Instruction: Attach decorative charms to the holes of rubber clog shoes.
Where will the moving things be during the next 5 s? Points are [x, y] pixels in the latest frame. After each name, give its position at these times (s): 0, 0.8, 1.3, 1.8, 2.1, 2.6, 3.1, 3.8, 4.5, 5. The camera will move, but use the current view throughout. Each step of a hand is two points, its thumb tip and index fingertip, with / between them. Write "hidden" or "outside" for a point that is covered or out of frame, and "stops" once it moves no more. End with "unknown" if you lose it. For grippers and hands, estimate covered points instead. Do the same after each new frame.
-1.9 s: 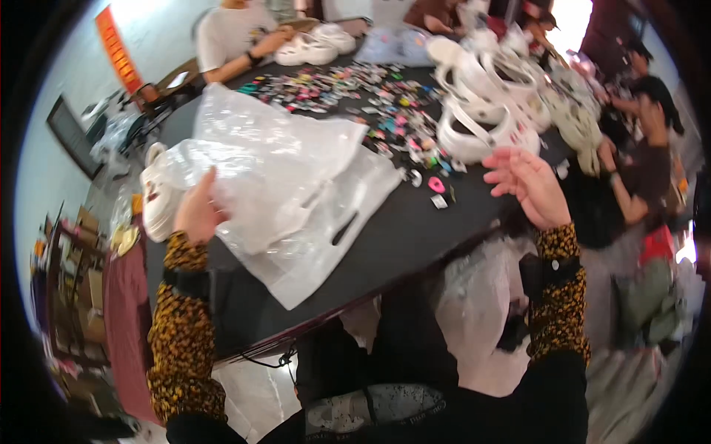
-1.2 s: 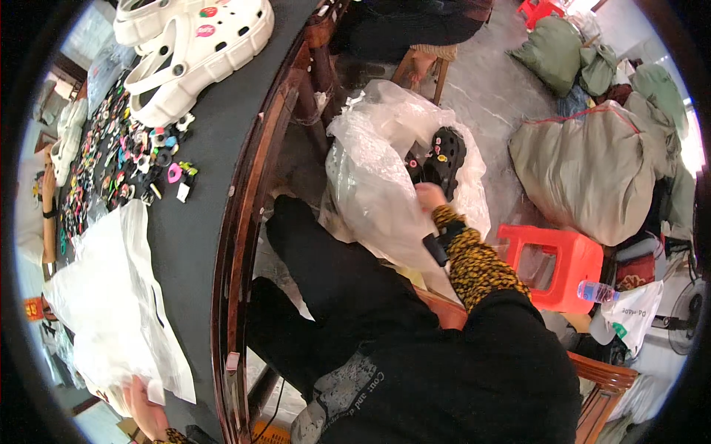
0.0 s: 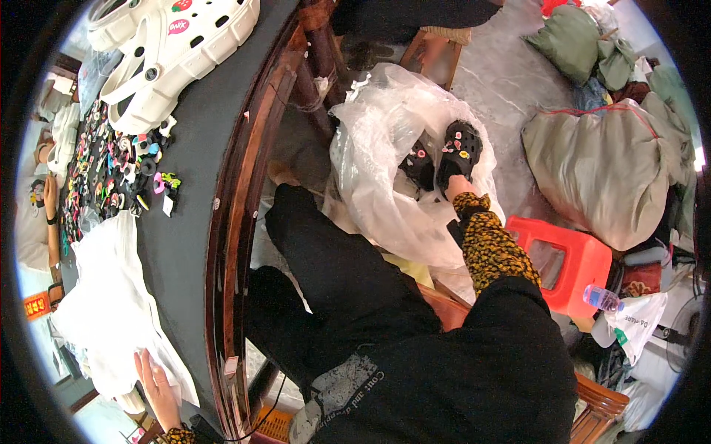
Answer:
black clog with lemon charm: [459, 155] [536, 139] hidden hidden [89, 278] [101, 301] [104, 336] [128, 324] [139, 336] [141, 335]
black clog with pink bow charm: [419, 164] [492, 248] [70, 348] [85, 338] [121, 353] [129, 333] [130, 341] [129, 330] stops
left hand: [155, 367]/[144, 352] [174, 364]/[162, 349] [181, 362]/[178, 351] [178, 378]/[166, 362] [160, 424]/[153, 413] [146, 388]/[141, 398] [141, 385]/[130, 378] [140, 360]/[128, 345] [137, 362]/[124, 347] [136, 362]/[126, 350]
right hand: [450, 185]/[454, 184] [592, 83]/[591, 118] unknown

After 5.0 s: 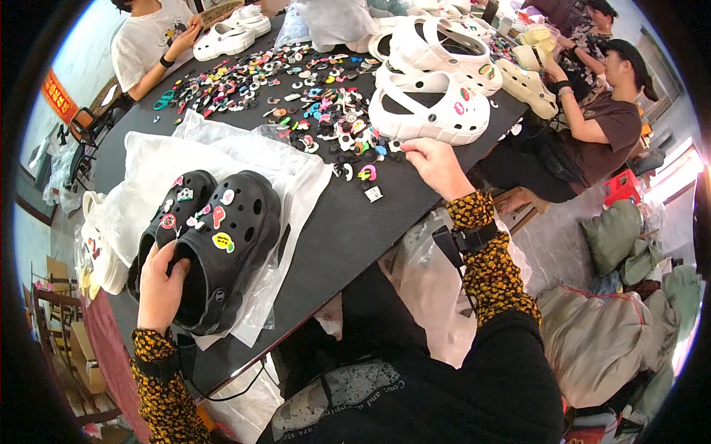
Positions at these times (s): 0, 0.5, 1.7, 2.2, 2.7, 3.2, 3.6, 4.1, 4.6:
right hand: [409, 154]/[404, 148] [407, 151]/[404, 146] [377, 149]/[373, 145] [357, 160]/[346, 153] [368, 142]/[355, 127] [369, 128]/[360, 116] [352, 175]/[346, 158] [355, 149]/[351, 137] [364, 138]/[354, 133]

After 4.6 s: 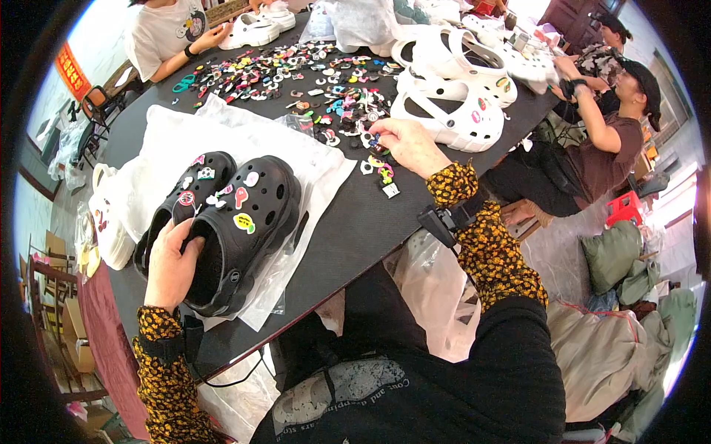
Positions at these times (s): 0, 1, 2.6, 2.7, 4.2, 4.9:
small white and yellow charm: hidden hidden [381, 132] [381, 133] [288, 173] [272, 192]
right hand: [384, 138]/[374, 132] [370, 169]/[370, 164] [378, 136]/[377, 125] [378, 137]/[377, 126] [303, 179]/[303, 173] [285, 205]/[283, 194]

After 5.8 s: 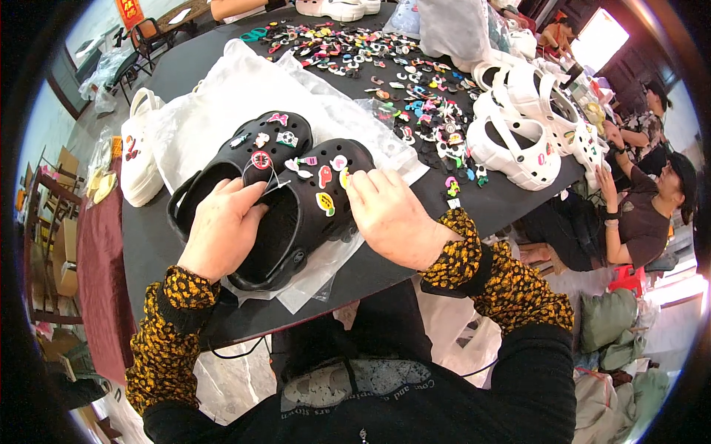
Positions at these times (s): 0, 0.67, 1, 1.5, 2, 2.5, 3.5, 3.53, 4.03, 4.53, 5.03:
black clog with lemon charm: [306, 211] [305, 211] [299, 205] [298, 205] [302, 206] [303, 204] [313, 183] [313, 183] [303, 188] [307, 205] [306, 211]
black clog with pink bow charm: [242, 166] [243, 165] [233, 167] [234, 164] [242, 163] [239, 162] [268, 137] [270, 136] [258, 143] [244, 163] [239, 168]
small white and yellow charm: [345, 179] hidden hidden hidden hidden hidden [385, 186] stops
left hand: [258, 210]/[262, 189] [261, 213]/[265, 194] [259, 201]/[260, 186] [254, 204]/[255, 183] [250, 212]/[255, 191] [254, 206]/[257, 187] [246, 201]/[246, 181] [248, 201]/[247, 181] [242, 204]/[243, 183] [253, 209]/[256, 186] [253, 215]/[255, 192]
right hand: [363, 211]/[357, 188] [352, 209]/[347, 186] [352, 186]/[344, 170] [340, 168]/[345, 151] [336, 181]/[339, 160] [336, 172]/[338, 145] [377, 94]/[381, 96] [383, 94]/[385, 96] [377, 95]/[379, 95] [404, 103]/[401, 103] [395, 99]/[388, 95]

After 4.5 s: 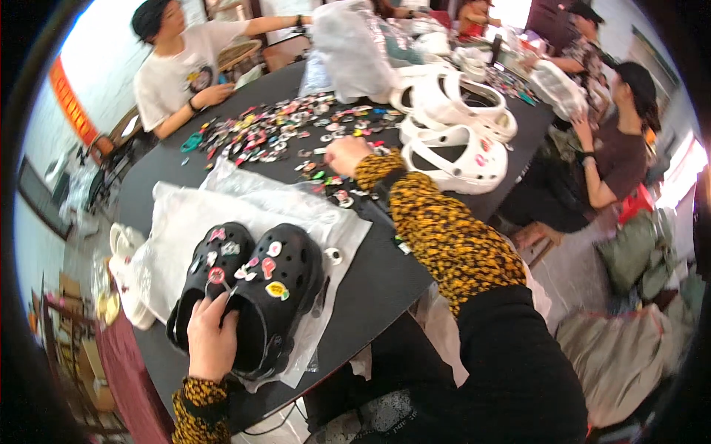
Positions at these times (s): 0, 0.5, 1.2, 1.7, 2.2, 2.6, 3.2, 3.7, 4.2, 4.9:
small yellow charm: hidden hidden hidden [314, 151] [288, 174] [217, 226] [220, 238] [220, 234] hidden hidden
right hand: [333, 164]/[332, 165] [324, 163]/[318, 161] [316, 173]/[310, 173] [316, 150]/[312, 150] [287, 169]/[279, 172] [209, 218]/[206, 219] [214, 234]/[215, 228] [221, 236]/[219, 228] [216, 230]/[217, 226] [217, 237]/[219, 229]

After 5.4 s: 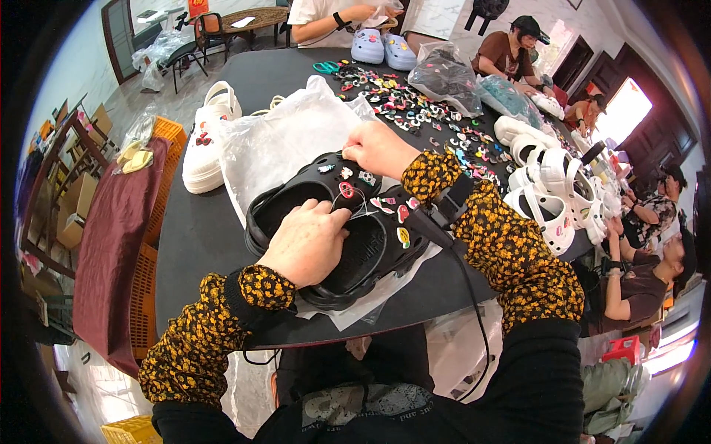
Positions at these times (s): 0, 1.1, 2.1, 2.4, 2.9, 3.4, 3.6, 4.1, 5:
black clog with pink bow charm: hidden [309, 204] [307, 198] [308, 200] [312, 197] [319, 190] stops
right hand: [345, 155]/[349, 153] [356, 181]/[348, 179] [341, 169]/[337, 163] [333, 178]/[331, 174] [325, 170]/[325, 167] [383, 164]/[384, 162] [422, 168]/[423, 166] [462, 206]/[461, 202] [454, 214]/[454, 210]

